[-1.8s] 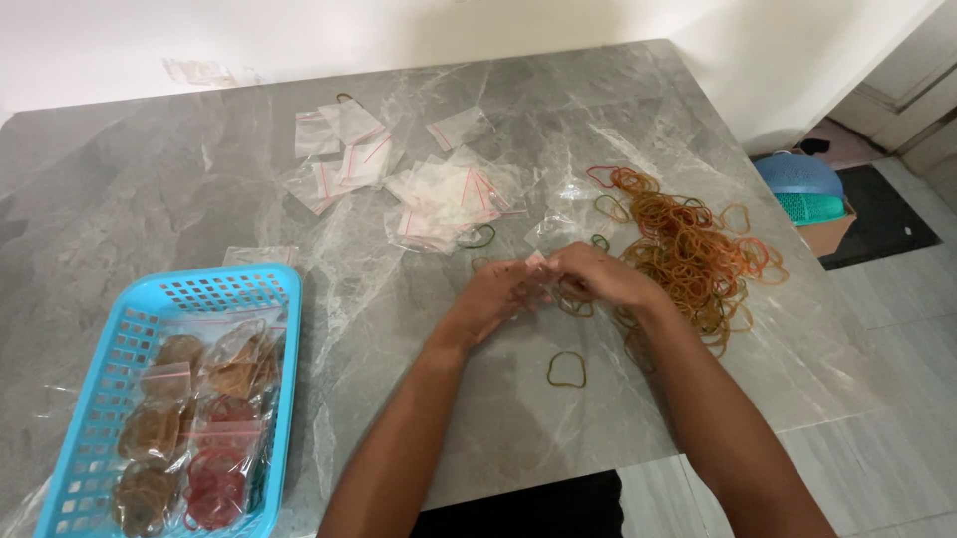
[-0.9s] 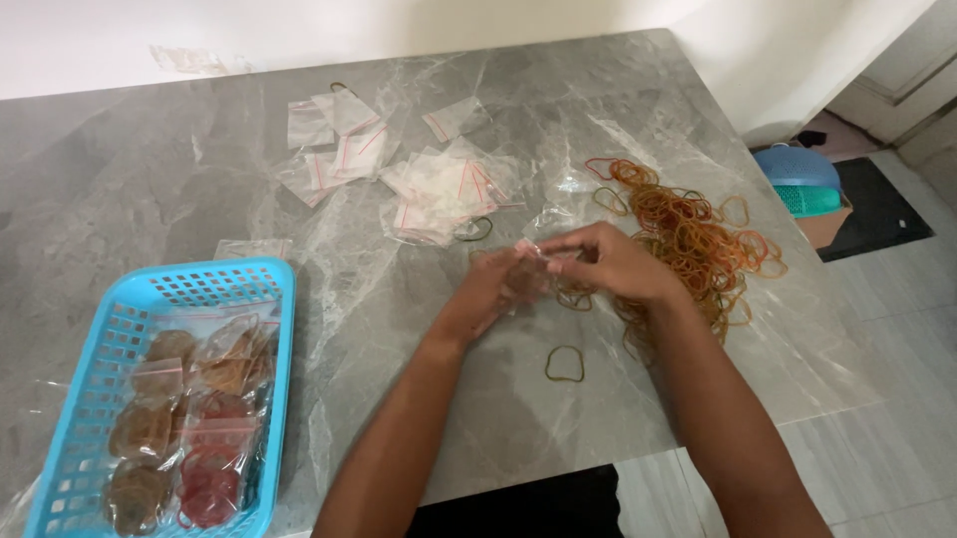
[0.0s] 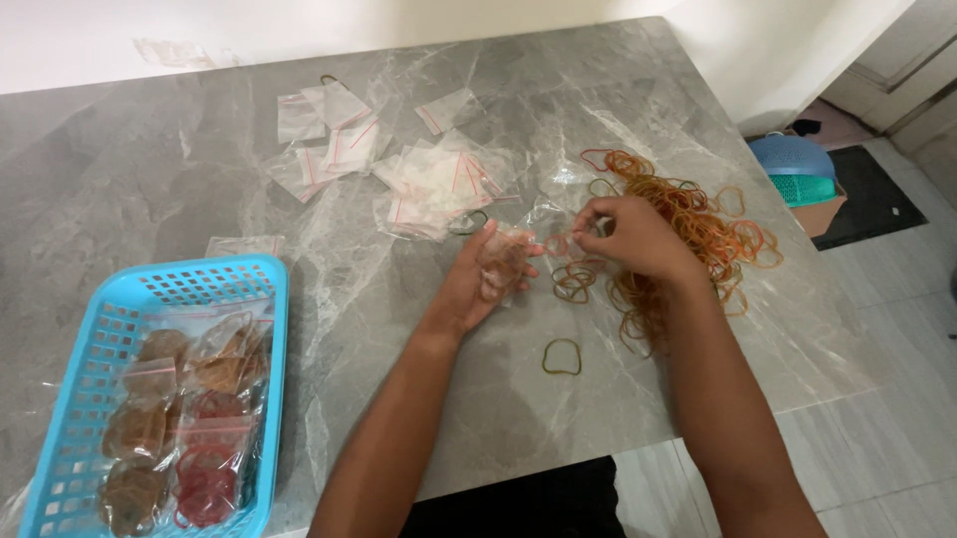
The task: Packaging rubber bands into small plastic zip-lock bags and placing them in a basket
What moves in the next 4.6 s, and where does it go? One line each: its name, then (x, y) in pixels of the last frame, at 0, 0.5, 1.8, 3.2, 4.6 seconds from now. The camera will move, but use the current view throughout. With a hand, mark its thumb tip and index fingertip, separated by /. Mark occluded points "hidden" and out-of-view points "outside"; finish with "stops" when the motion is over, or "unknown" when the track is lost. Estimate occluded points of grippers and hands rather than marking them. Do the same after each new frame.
left hand: (489, 221)/(535, 238) (487, 221)/(534, 237) (468, 221)/(540, 227) (519, 239)/(540, 256) (534, 227)/(545, 252)
right hand: (578, 242)/(576, 230) (574, 286)/(575, 279) (547, 242)/(542, 224) (528, 250)/(524, 254) (520, 280)/(525, 291)

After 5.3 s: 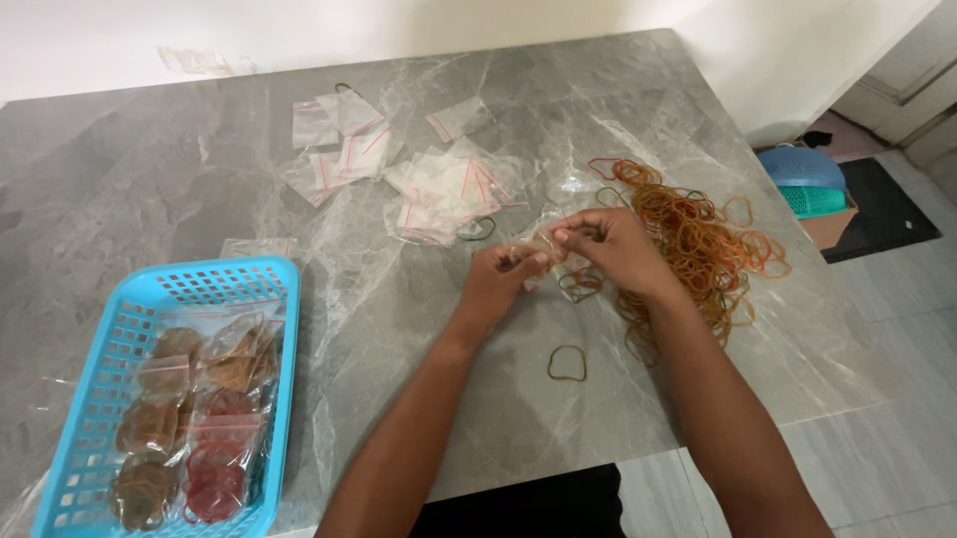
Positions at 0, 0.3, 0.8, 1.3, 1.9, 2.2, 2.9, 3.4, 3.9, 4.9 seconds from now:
clear zip-lock bag of tan rubber bands: (541, 253) (537, 252) (536, 252) (530, 253) (535, 244) (533, 244) (539, 291) (526, 296) (529, 282) (533, 282)
left hand: (548, 256)/(545, 259) (533, 246)/(533, 245) (533, 246)/(526, 246) (526, 251)/(522, 249) (543, 257)/(537, 253) (544, 255)/(539, 248) (477, 220)/(530, 229) (532, 244)/(570, 292) (511, 236)/(565, 262) (521, 240)/(567, 263)
right hand: (554, 240)/(548, 233) (556, 234)/(555, 225) (556, 240)/(548, 226) (554, 243)/(547, 235) (557, 228)/(553, 222) (557, 234)/(552, 229) (550, 239)/(540, 254) (536, 278)/(530, 275) (622, 199)/(623, 187) (632, 200)/(641, 193)

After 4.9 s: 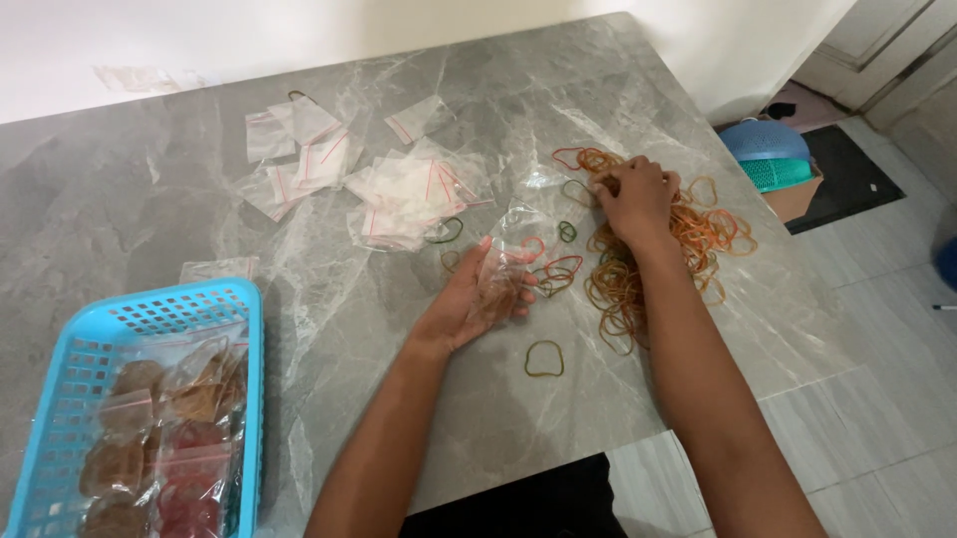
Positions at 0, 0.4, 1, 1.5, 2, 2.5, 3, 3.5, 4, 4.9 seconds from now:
clear zip-lock bag of tan rubber bands: (501, 281) (496, 273) (480, 271) (466, 268) (469, 271) (483, 273) (487, 273) (491, 279) (492, 282) (503, 285)
tan rubber bands: hidden hidden (517, 230) (515, 228) (536, 284) (526, 261) (555, 187) (508, 237) hidden hidden
left hand: (485, 240)/(533, 258) (472, 233)/(528, 249) (452, 229)/(511, 243) (436, 228)/(496, 240) (444, 228)/(503, 247) (461, 231)/(520, 254) (471, 233)/(520, 253) (491, 244)/(511, 264) (496, 234)/(512, 272) (507, 260)/(505, 288)
right hand: (596, 188)/(604, 180) (583, 183)/(585, 176) (515, 227)/(515, 212) (522, 227)/(519, 202) (514, 278)/(505, 279) (535, 280)/(533, 284) (549, 189)/(543, 189) (496, 246)/(495, 250) (503, 254)/(500, 269) (510, 305)/(506, 306)

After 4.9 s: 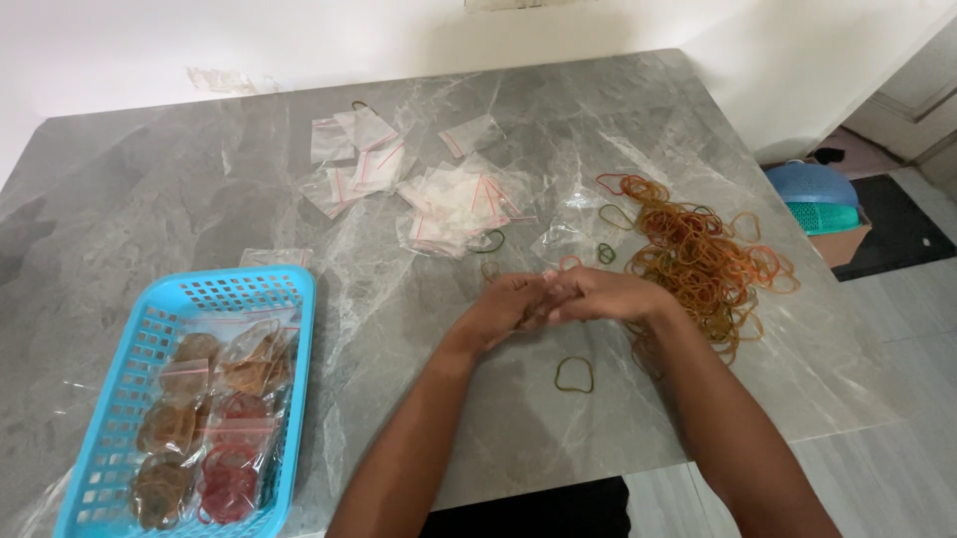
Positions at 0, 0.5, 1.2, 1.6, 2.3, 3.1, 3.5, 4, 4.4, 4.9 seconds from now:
clear zip-lock bag of tan rubber bands: (544, 299) (547, 299) (541, 294) (536, 289) (530, 274) stops
left hand: (551, 276)/(546, 302) (559, 267)/(548, 299) (547, 264)/(560, 286) (543, 251)/(551, 279) (530, 254)/(531, 247) stops
right hand: (550, 319)/(546, 321) (534, 327)/(542, 329) (552, 291)/(545, 278) (553, 274)/(546, 271) (555, 255)/(555, 246) (546, 252)/(547, 235) (552, 252)/(552, 231) (547, 257)/(546, 234) (546, 259)/(543, 234) (540, 259)/(536, 227)

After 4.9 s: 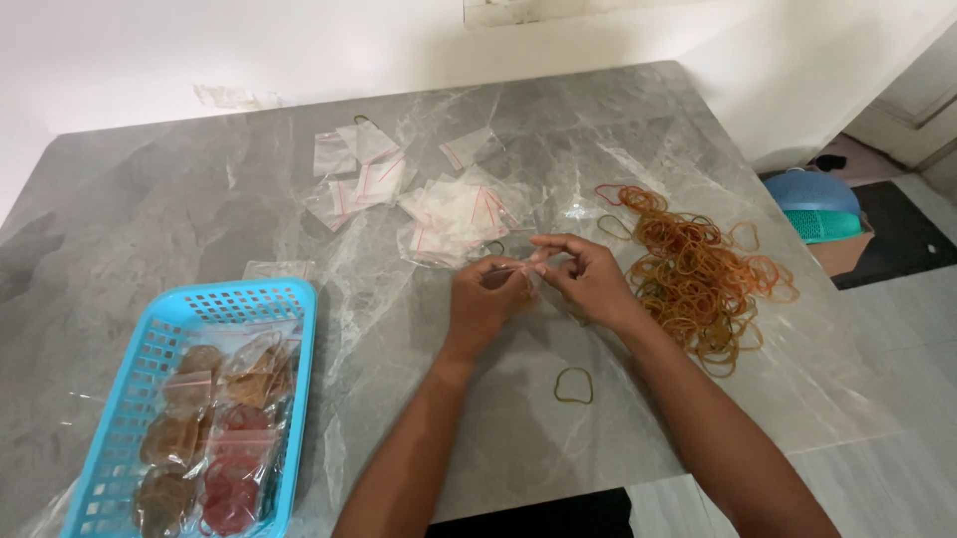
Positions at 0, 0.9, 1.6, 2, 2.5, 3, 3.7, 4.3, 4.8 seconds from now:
clear zip-lock bag of tan rubber bands: (531, 282) (539, 277) (539, 271) (536, 272) (527, 275) (540, 276) (539, 257) stops
left hand: (526, 269)/(526, 263) (514, 260)/(510, 257) (532, 264)/(527, 268) (519, 260)/(516, 258) (511, 254)/(508, 255) (532, 268)/(522, 252) (529, 276)/(521, 263) (511, 269)/(505, 243) (516, 268)/(520, 260)
right hand: (538, 268)/(533, 237) (551, 247)/(542, 224) (547, 241)/(535, 255) (554, 240)/(542, 243) (540, 250)/(537, 254) (553, 251)/(555, 249) (558, 240)/(562, 239) (561, 236)/(559, 235) (564, 238)/(567, 223)

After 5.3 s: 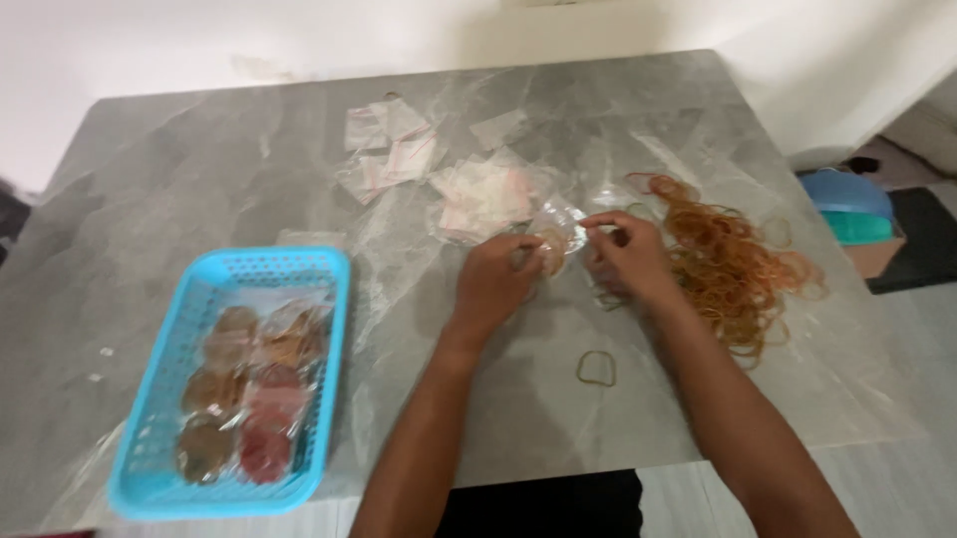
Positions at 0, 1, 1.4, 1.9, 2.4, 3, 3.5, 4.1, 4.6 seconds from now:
clear zip-lock bag of tan rubber bands: (555, 239) (489, 281) (260, 387) stops
empty clear zip-lock bag: hidden hidden hidden (531, 195) (522, 238) (554, 310) (561, 286) (546, 274) (541, 259)
left hand: (541, 250)/(541, 238) (477, 310)/(459, 290) (555, 340)/(541, 314) (498, 261)/(491, 253) (512, 242)/(486, 195) (550, 294)/(549, 269) (547, 264)/(511, 230) (551, 269)/(543, 268) (540, 277)/(538, 262)
right hand: (589, 229)/(583, 222) (525, 267)/(521, 256) (568, 205)/(557, 180) (517, 224)/(520, 219) (544, 237)/(542, 230) (547, 285)/(542, 275) (554, 279)/(557, 266) (547, 277)/(551, 267) (551, 279)/(549, 273)

